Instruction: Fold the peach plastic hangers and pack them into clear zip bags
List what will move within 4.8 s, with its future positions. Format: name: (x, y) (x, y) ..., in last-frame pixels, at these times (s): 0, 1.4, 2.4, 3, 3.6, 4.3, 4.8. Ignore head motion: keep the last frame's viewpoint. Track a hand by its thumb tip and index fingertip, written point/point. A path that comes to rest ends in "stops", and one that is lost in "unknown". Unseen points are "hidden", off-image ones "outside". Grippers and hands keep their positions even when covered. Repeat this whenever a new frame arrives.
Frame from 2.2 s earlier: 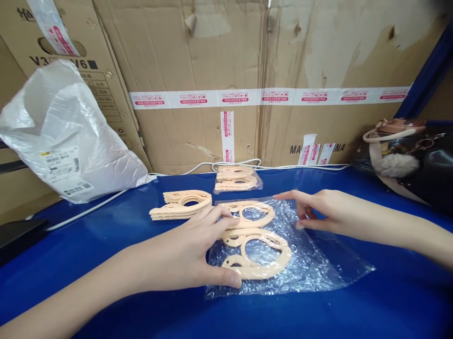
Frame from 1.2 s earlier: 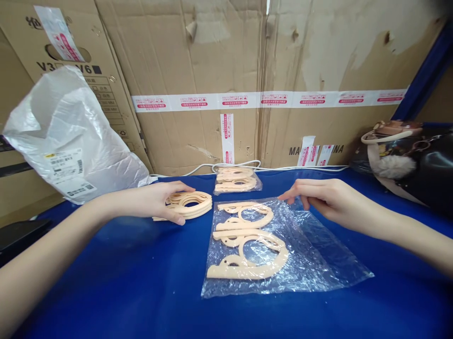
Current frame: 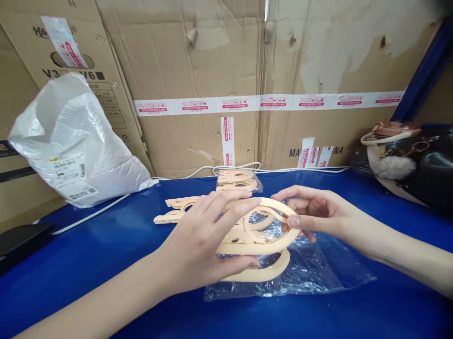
peach folding plastic hanger: (255, 227) (268, 243) (280, 261) (276, 260) (324, 200) (278, 218) (253, 215)
clear zip bag holding peach hangers: (273, 257) (273, 257) (273, 257) (273, 257) (274, 247) stops
left hand: (256, 258)/(260, 203) (255, 258)/(265, 234) (254, 290)/(274, 261) (263, 288)/(273, 267) (222, 210)/(229, 206) (212, 212)/(228, 211) (214, 205)/(230, 209)
right hand: (284, 221)/(269, 204) (288, 278)/(258, 212) (296, 306)/(257, 224) (293, 308)/(255, 226) (325, 202)/(303, 178) (285, 237)/(272, 189) (275, 222)/(268, 187)

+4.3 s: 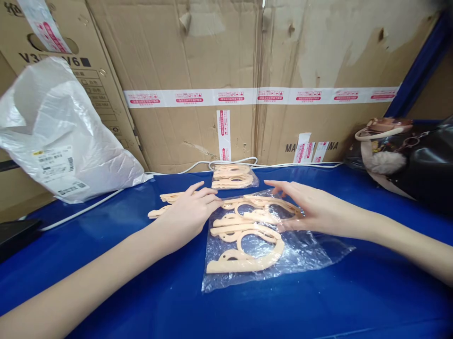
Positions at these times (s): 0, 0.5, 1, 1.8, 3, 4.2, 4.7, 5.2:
peach folding plastic hanger: (273, 211) (247, 208) (243, 208) stops
peach folding plastic hanger: (163, 204) hidden hidden hidden (180, 202) (323, 202) (317, 208) hidden
left hand: (207, 206)/(224, 205) (210, 199)/(225, 203) (214, 197)/(225, 201) (222, 198)/(224, 203) (173, 217)/(185, 189) (200, 263)/(185, 264) (201, 278)/(187, 281) (205, 280)/(190, 282)
right hand: (280, 229)/(267, 183) (270, 215)/(263, 181) (264, 215)/(259, 188) (264, 214)/(258, 189) (283, 196)/(273, 179) (322, 196)/(306, 172) (326, 215)/(299, 187) unknown

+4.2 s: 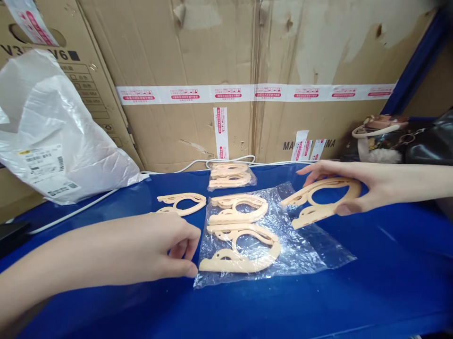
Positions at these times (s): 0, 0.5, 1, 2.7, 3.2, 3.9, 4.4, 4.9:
peach folding plastic hanger: (322, 200) (316, 206) hidden (245, 250) (244, 252) (238, 251) (243, 256) (243, 256)
peach folding plastic hanger: (179, 204) (179, 204) (179, 204) (179, 204) (179, 204) (179, 204) (173, 171) (261, 222)
left hand: (197, 265)/(181, 267) (198, 281)/(184, 284) (202, 283)/(187, 285) unknown
right hand: (320, 194)/(304, 170) (325, 212)/(297, 185) unknown

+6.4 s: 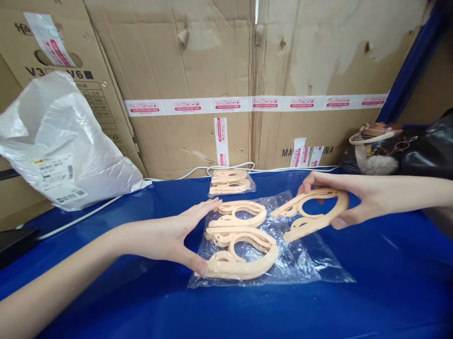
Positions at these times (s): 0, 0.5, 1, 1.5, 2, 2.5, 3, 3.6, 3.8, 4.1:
peach folding plastic hanger: (311, 212) (258, 226) (248, 234) (242, 228) hidden hidden hidden hidden hidden hidden
clear zip bag holding peach hangers: (261, 242) (258, 242) (258, 242) (255, 240) (263, 240) (251, 244) (240, 236) (237, 234) (236, 236) (234, 231)
left hand: (208, 272)/(218, 201) (208, 273)/(218, 203) (209, 268)/(221, 205) (224, 247)/(227, 210) (265, 252)/(270, 222) (287, 270)/(279, 212) (271, 248)/(297, 224) (285, 273)/(274, 242) (272, 263)/(270, 232) (261, 245)/(268, 225)
right hand: (330, 224)/(306, 199) (290, 238)/(269, 204) (285, 238)/(263, 200) (269, 236)/(258, 204) (291, 202)/(275, 194) (268, 194)/(270, 198) (243, 201)/(241, 196) (246, 197)/(260, 207) (249, 199)/(256, 207) (252, 191)/(260, 197)

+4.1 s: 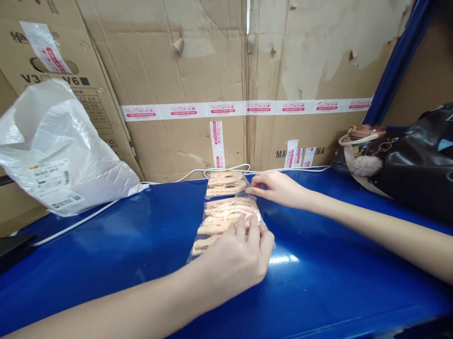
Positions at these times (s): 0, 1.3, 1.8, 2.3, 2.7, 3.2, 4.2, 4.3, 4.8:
clear zip bag holding peach hangers: (231, 231) (230, 181) stops
left hand: (256, 242)/(262, 224) (250, 194)/(252, 183) (247, 186)/(255, 179) (246, 189)/(250, 178) (248, 222)/(237, 190) (241, 233)/(234, 207) stops
right hand: (247, 191)/(255, 197) (236, 175)/(234, 169) unknown

